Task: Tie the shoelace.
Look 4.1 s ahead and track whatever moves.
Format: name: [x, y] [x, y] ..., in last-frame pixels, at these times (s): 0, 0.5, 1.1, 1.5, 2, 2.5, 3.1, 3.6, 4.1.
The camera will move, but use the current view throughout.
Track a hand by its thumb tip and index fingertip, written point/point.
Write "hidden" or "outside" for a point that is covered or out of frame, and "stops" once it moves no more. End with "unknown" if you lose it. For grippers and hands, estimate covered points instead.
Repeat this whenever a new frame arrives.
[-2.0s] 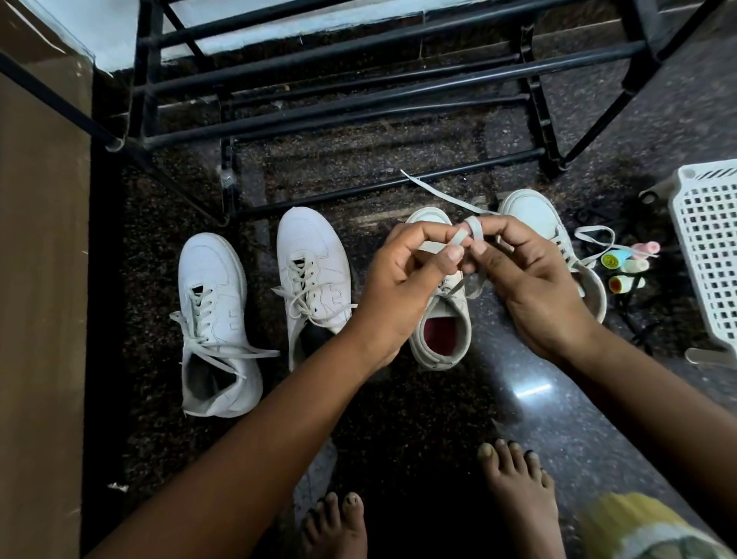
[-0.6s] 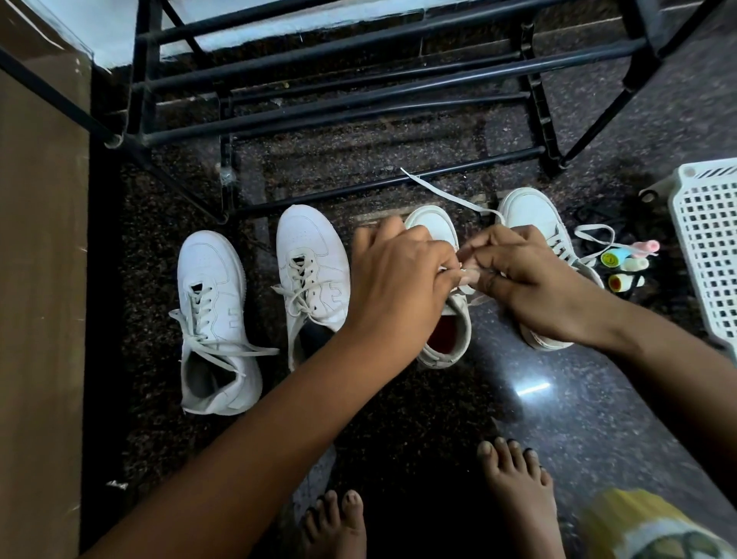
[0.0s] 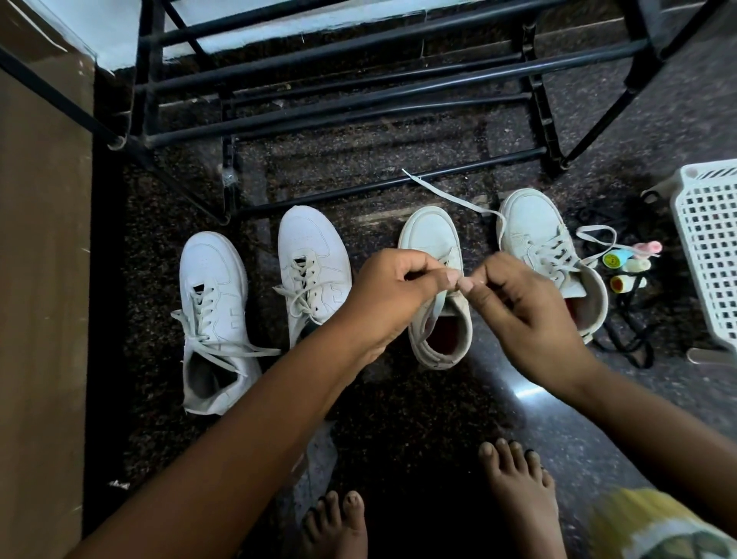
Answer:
cream sneaker with pink insole: [435, 290] [434, 288] [435, 288] [436, 287] [487, 270] stops
cream sneaker with pink insole: [550, 263] [550, 263] [550, 263] [550, 263] [550, 263] [550, 263] [700, 251] outside outside
left hand: [451, 274]/[457, 281] [362, 274]/[360, 284] [333, 286]/[335, 293] [367, 306]/[369, 315] [473, 347]/[466, 315] [533, 289]/[534, 256] [560, 254]/[573, 245] [624, 224]/[650, 216] [658, 188]/[697, 179]
right hand: [461, 277]/[471, 301] [572, 252]/[570, 269] [572, 266]/[573, 291] [532, 277]/[540, 303] [524, 321]/[517, 305] [595, 252]/[586, 248] [577, 261]/[576, 259] [568, 267]/[570, 237] [549, 274]/[571, 254]

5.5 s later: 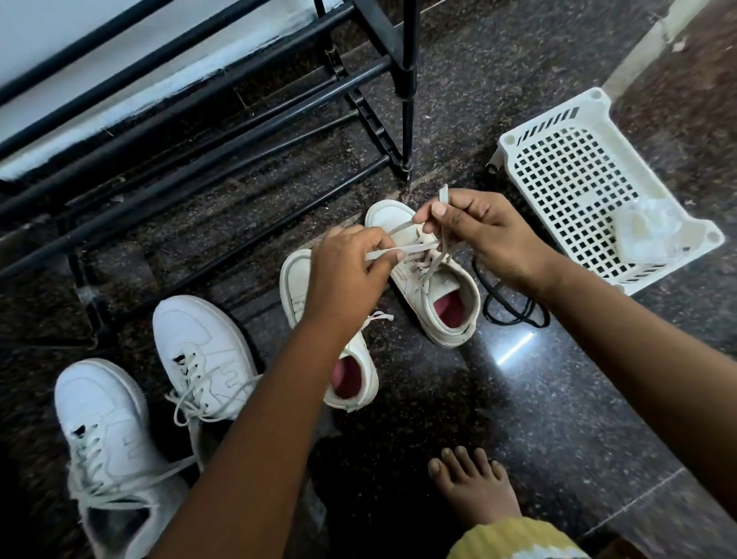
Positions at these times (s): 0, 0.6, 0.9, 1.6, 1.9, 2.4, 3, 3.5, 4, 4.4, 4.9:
left hand: [401, 250]/[394, 258] [267, 336]/[271, 339] [438, 269]/[404, 212] [434, 254]/[423, 257] [431, 246]/[433, 252] [435, 240]/[434, 253] [432, 254]/[434, 265] [436, 252]/[445, 269] [437, 244]/[435, 251] [413, 267]/[405, 271] [378, 289]/[375, 297]
right hand: [432, 215]/[414, 228] [408, 222]/[414, 240] [401, 215]/[415, 233] [462, 458]/[458, 437] [454, 333]/[451, 325] [436, 257]/[440, 263] [447, 418]/[442, 390] [485, 209]/[507, 243] [440, 258]/[442, 250] [464, 241]/[470, 244] [483, 246]/[490, 250]

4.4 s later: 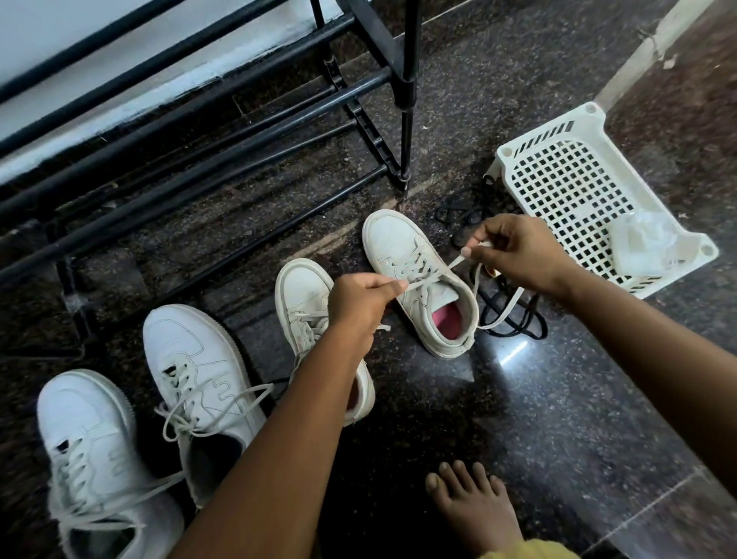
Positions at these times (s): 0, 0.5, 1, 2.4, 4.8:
left hand: [412, 278]/[404, 282] [376, 300]/[373, 307] [417, 292]/[412, 285] [443, 256]/[444, 246] [438, 240]/[438, 268]
right hand: [463, 252]/[469, 255] [482, 257]/[488, 261] [458, 275]/[448, 271] [441, 250]/[426, 221] [450, 235]/[435, 216]

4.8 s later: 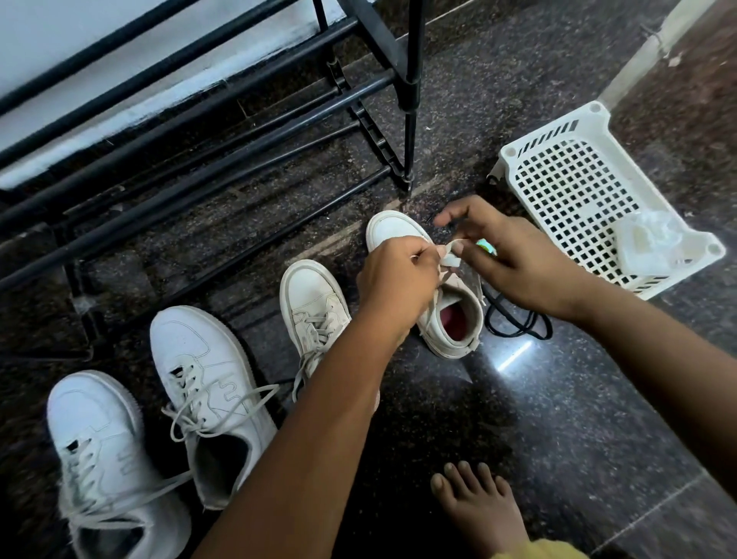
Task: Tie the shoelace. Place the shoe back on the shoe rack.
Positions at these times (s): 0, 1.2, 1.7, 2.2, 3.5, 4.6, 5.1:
white sneaker with dark insole: [109, 467] [109, 467] [109, 467] [109, 467] [109, 467] [69, 516] outside
white sneaker with dark insole: [212, 403] [212, 403] [212, 403] [212, 403] [212, 403] [191, 422] outside
left hand: [441, 241]/[442, 269] [367, 288]/[371, 296] [347, 300]/[352, 307] [338, 307]/[348, 312] [418, 393]/[391, 344] [149, 551]/[141, 532] unknown
right hand: [454, 236]/[438, 217] [528, 219]/[533, 233] [534, 233]/[540, 249] [532, 241]/[535, 253] [483, 271]/[493, 257] [237, 486]/[234, 475] outside

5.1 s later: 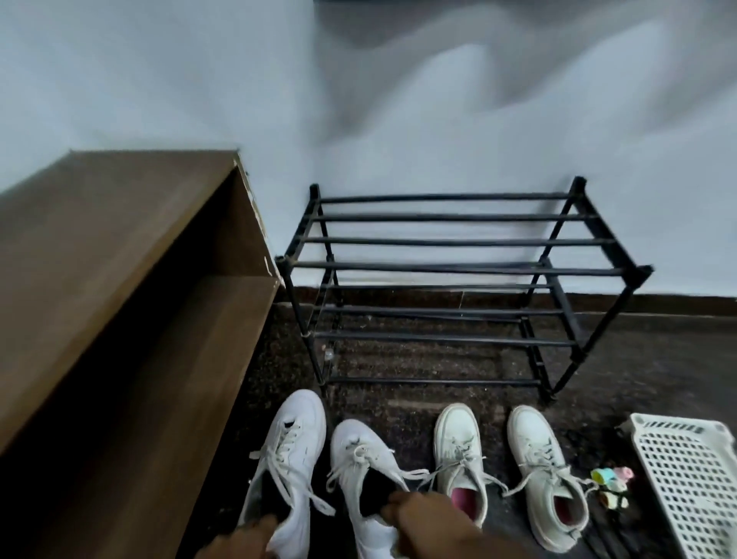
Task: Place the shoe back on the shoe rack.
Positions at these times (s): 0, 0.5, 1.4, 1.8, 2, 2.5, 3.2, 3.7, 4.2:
white sneaker with dark insole: [290, 434] [280, 385] [331, 214] [322, 219] [322, 222] [321, 222] [327, 221] [317, 219] [317, 219]
white sneaker with dark insole: [366, 486] [444, 409] [416, 218] [405, 216] [404, 221] stops
right hand: [392, 515]/[384, 499] [528, 451]/[511, 437] [425, 237]/[418, 228] [417, 231]/[404, 221] [417, 235]/[402, 225] [408, 235]/[396, 224] [412, 252]/[409, 211] [512, 428]/[510, 421] [561, 530]/[556, 509]

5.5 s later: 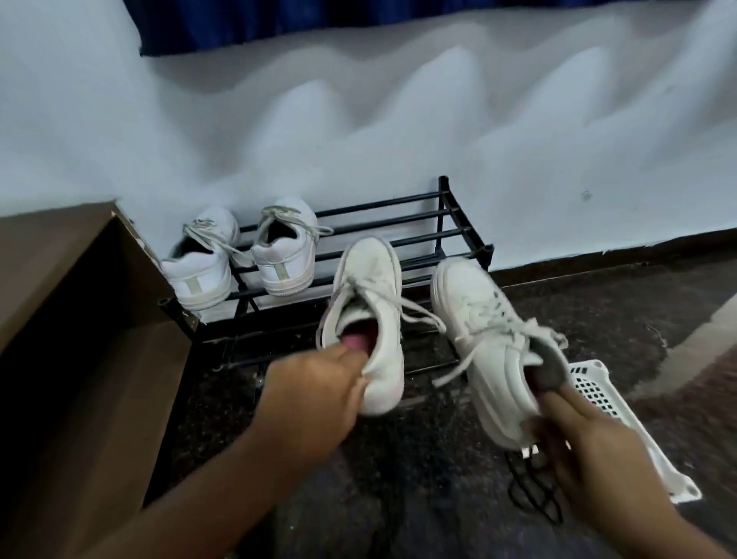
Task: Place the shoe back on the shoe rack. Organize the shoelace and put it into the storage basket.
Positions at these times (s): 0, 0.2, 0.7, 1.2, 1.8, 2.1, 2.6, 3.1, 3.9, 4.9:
cream sneaker with pink insole: [366, 323] [370, 252] [369, 221] [364, 229] [360, 220] [366, 230] [354, 232] stops
cream sneaker with pink insole: [495, 349] [481, 259] [438, 213] [426, 210] [424, 201] [423, 210] [431, 214] stops
black shoelace: [532, 486] [532, 486] [532, 486] [532, 486] [532, 486] [532, 486] [532, 486] [525, 465] [557, 434] [461, 410]
left hand: [363, 385]/[349, 384] [372, 281]/[364, 281] [373, 219]/[371, 216] [366, 233]/[364, 232] [367, 237]/[360, 232] [372, 247]/[364, 223] [415, 404]/[417, 375] [414, 430]/[412, 403] [467, 367]/[476, 359] [395, 359]/[401, 393]
right hand: [534, 419]/[524, 393] [523, 309]/[519, 301] [454, 226]/[448, 206] [440, 221]/[440, 205] [445, 231]/[438, 198] [446, 238]/[447, 210] [504, 434]/[507, 439] [520, 491]/[517, 494] [561, 342]/[559, 349] [532, 182]/[493, 162]

